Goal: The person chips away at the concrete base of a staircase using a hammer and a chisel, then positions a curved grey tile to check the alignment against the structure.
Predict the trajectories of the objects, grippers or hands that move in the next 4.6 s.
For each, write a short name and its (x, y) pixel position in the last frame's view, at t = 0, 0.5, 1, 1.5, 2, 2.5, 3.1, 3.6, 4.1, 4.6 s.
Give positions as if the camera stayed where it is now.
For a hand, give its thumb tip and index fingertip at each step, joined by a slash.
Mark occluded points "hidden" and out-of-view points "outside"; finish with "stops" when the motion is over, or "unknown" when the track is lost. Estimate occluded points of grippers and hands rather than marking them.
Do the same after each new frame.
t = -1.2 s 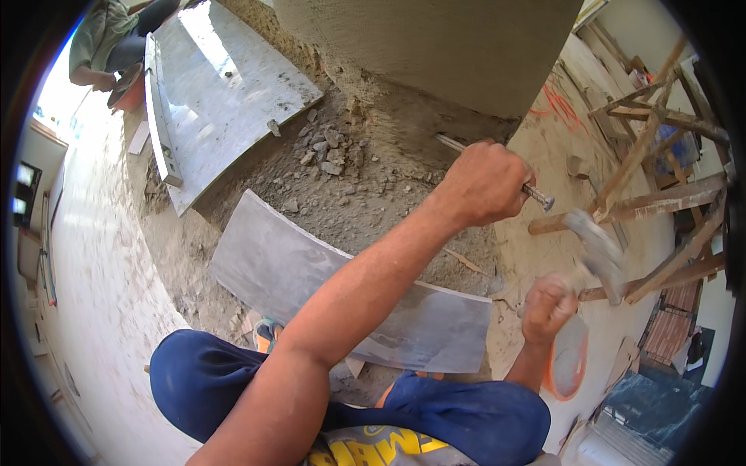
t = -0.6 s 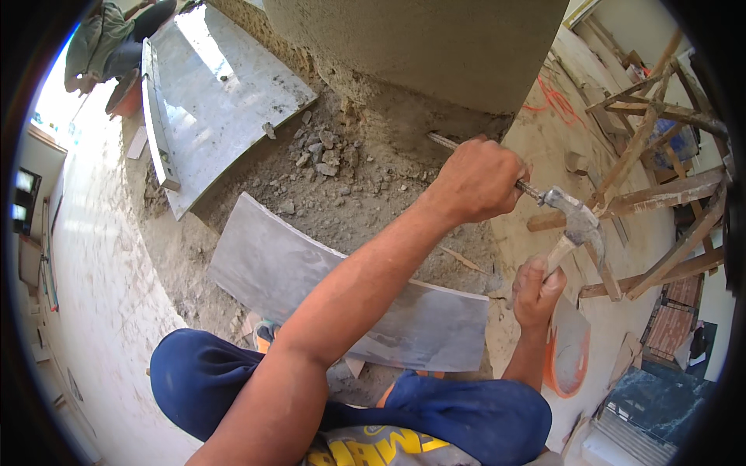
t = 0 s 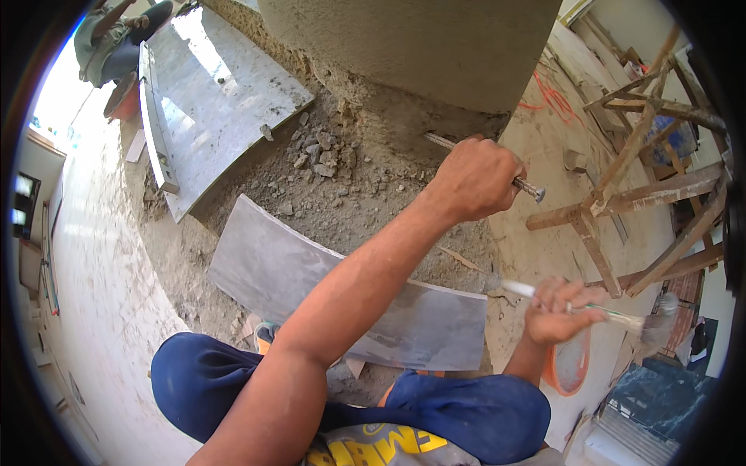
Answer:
claw hammer with pale handle: (608, 315) (587, 284) (582, 309) (590, 315) (559, 249) (603, 305) (579, 267) (595, 295) (566, 237) (603, 289)
left hand: (501, 184)/(513, 178) (495, 189)/(505, 186) (504, 184)/(490, 195) (495, 189)/(508, 183) (496, 184)/(509, 174) (498, 183)/(509, 175) (495, 176)/(507, 168) stops
right hand: (598, 302)/(575, 304) (571, 295)/(549, 295) (565, 313)/(544, 308) (576, 312)/(553, 306) (543, 265)/(529, 282) (577, 295)/(557, 297) (555, 271)/(541, 287) (555, 274)/(541, 285) (542, 254)/(537, 264) (583, 265)/(562, 276)

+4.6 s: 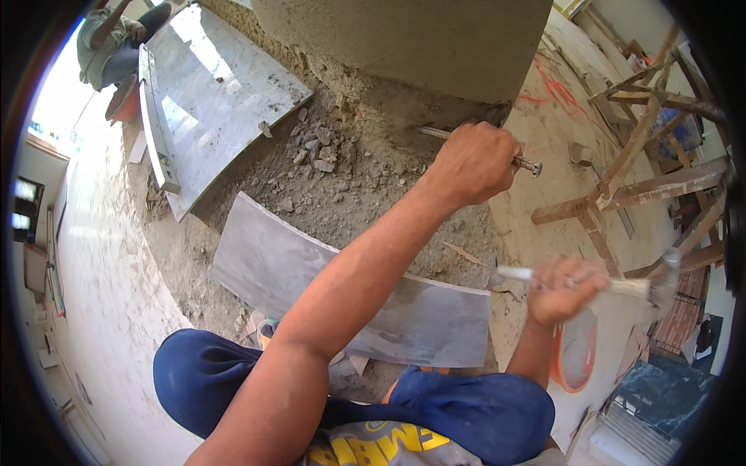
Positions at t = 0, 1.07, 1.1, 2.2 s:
claw hammer with pale handle: (608, 284) (557, 217) (557, 216) (592, 271)
right hand: (587, 260)/(566, 271) (531, 232)/(527, 253) (537, 233)/(531, 255) (556, 248)/(540, 265)

